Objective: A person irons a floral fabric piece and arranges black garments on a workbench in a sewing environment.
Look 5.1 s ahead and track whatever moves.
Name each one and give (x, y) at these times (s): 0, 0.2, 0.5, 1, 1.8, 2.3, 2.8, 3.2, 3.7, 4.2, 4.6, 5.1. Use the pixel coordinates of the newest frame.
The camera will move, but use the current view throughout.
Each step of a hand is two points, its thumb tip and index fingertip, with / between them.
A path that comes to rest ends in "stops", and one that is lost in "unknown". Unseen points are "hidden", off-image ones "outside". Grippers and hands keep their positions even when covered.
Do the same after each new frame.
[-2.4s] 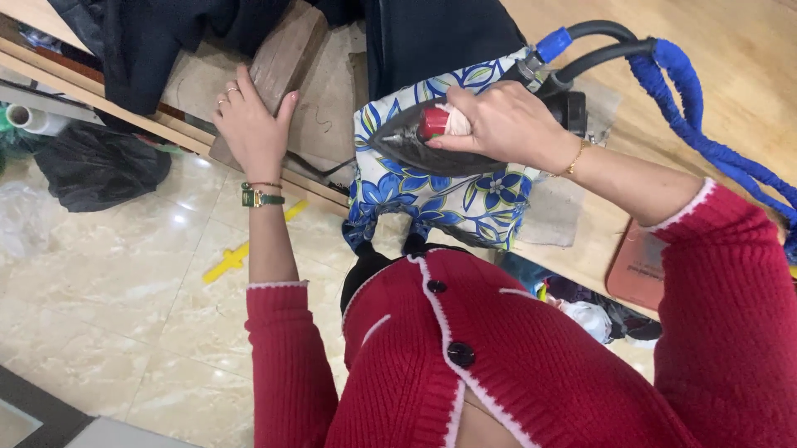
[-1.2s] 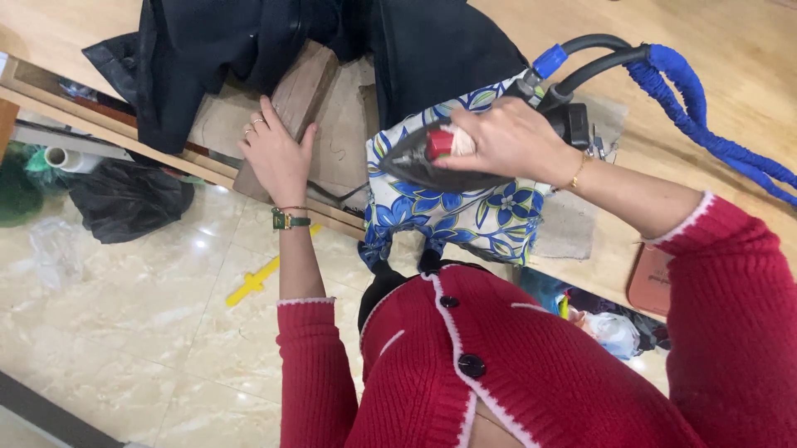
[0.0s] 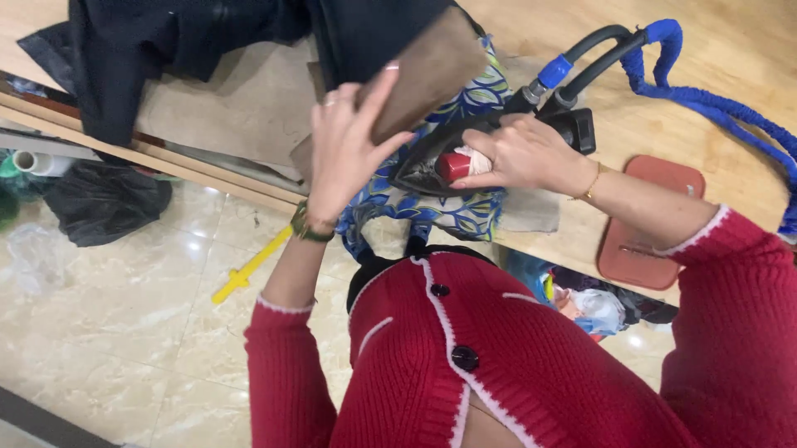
steam iron with red handle: (479, 154) (521, 186) (618, 214) (675, 214) (672, 227) stops
wooden clapper block: (392, 97) (425, 124) (424, 128) (424, 128) (232, 145) (236, 116) stops
blue floral cloth: (430, 174) (430, 174) (430, 174) (430, 174) (430, 174) (476, 177) (584, 104) (574, 97) stops
black garment with leather trim: (367, 37) (367, 37) (367, 37) (367, 37) (367, 37) (367, 37) (367, 37) (367, 37) (404, 66) (398, 68) (413, 117) (386, 65)
left hand: (411, 137)/(391, 70) (446, 149)/(456, 88) (446, 157)/(459, 97) (443, 154)/(453, 98) (265, 145)/(225, 107) (268, 113)/(224, 74) (427, 146)/(423, 100) (440, 155)/(439, 118) (468, 128)/(458, 103) (394, 71)/(418, 59) (280, 185)/(340, 150) (241, 64)/(290, 35)
right hand: (456, 187)/(476, 147) (499, 205)/(525, 174) (594, 213)/(623, 195) (668, 190)/(698, 202) (485, 136)/(513, 99) (615, 100)/(633, 80) (581, 22)/outside (486, 132)/(505, 100) (508, 97)/(518, 84) (433, 126)/(474, 92) (535, 164)/(526, 124) (555, 13)/outside

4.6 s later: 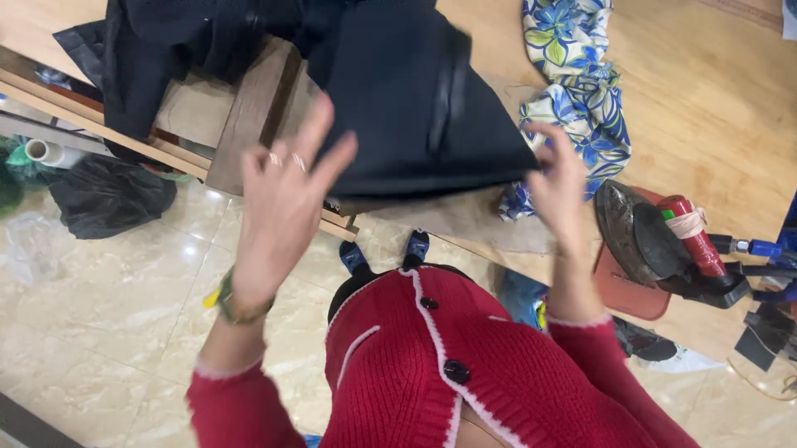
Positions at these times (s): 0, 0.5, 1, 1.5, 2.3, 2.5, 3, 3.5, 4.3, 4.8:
blue floral cloth: (575, 106) (575, 106) (575, 106) (575, 106) (575, 106) (575, 106) (558, 124) (563, 141) (472, 207) (414, 254)
black garment with leather trim: (417, 106) (396, 61) (383, 7) (407, 75) (403, 55) (409, 57) (388, 37) stops
left hand: (288, 166)/(348, 136) (264, 51)/(311, 31) (314, 79)/(351, 50) (348, 142)/(350, 125) (407, 137)/(403, 94) (413, 161)/(417, 121) (410, 158)/(410, 119) (402, 147)/(396, 110) (425, 246)/(421, 246) (282, 275)/(274, 287)
right hand: (530, 172)/(523, 133) (553, 32)/(505, 7) outside (492, 145)/(500, 102) (440, 121)/(438, 82) (462, 140)/(466, 105) (613, 74)/(627, 69) (653, 92)/(643, 97) (467, 254)/(455, 222) (547, 256)/(556, 253)

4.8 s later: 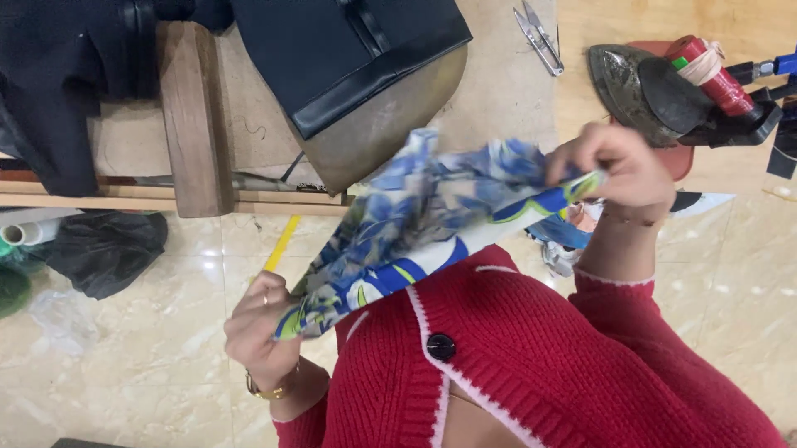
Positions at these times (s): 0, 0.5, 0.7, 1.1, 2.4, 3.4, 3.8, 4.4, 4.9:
steam iron with red handle: (679, 96) (679, 96) (679, 96) (679, 96) (401, 75) (379, 70) (393, 50) (392, 60) (384, 65)
blue floral cloth: (430, 230) (413, 105) (413, 93) (404, 116) stops
left hand: (304, 301)/(302, 313) (292, 87)/(271, 62) (363, 95)/(343, 56) (410, 99)/(389, 54) (332, 160)/(294, 137) (223, 108)/(154, 106) stops
right hand: (574, 184)/(583, 176) outside (408, 60)/(403, 14) (531, 49)/(549, 31) (373, 96)/(394, 47) (362, 99)/(380, 51) (369, 64)/(392, 17) (367, 83)/(390, 33) (361, 93)/(381, 44)

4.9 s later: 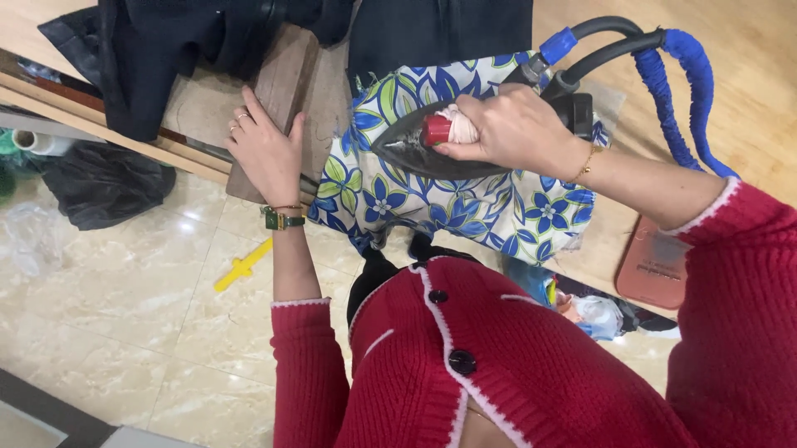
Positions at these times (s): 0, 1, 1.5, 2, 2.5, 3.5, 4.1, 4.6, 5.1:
steam iron with red handle: (471, 137) (461, 142) (472, 146) (517, 164) (629, 237) (697, 240) stops
wooden clapper block: (273, 112) (273, 112) (273, 112) (333, 114) (460, 136) (337, 134) (279, 131) (286, 126) (286, 126)
blue floral cloth: (451, 174) (451, 174) (451, 174) (451, 174) (451, 174) (451, 174) (452, 157) (615, 156) hidden
left hand: (301, 113)/(246, 92) (297, 114)/(242, 92) (298, 112)/(243, 91) (364, 137)/(318, 96) (478, 164)/(504, 111) (363, 154)/(339, 109) (304, 135)/(270, 98) (328, 120)/(299, 88) (470, 170)/(474, 126)
right hand: (439, 150)/(470, 116) (424, 153)/(454, 115) (442, 163)/(473, 129) (491, 190)/(515, 153) (595, 248)/(626, 230) (650, 182)/(648, 174) (541, 134)/(544, 143) (795, 118)/outside unknown

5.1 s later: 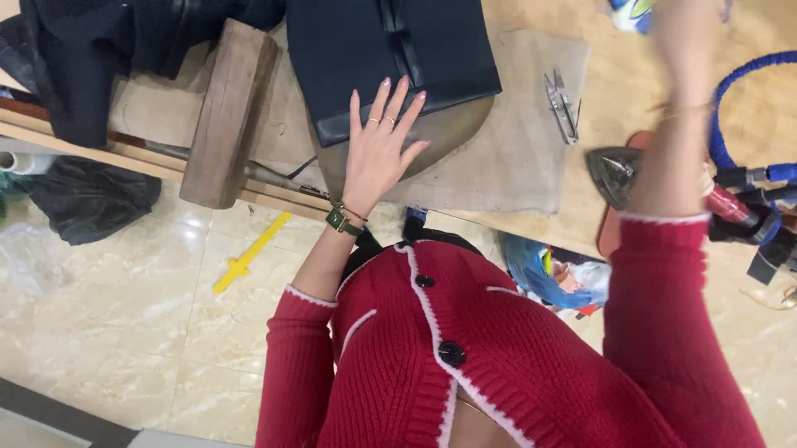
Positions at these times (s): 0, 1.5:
steam iron with red handle: (666, 189) (690, 193)
left hand: (428, 142)/(424, 93) (406, 119)/(402, 94)

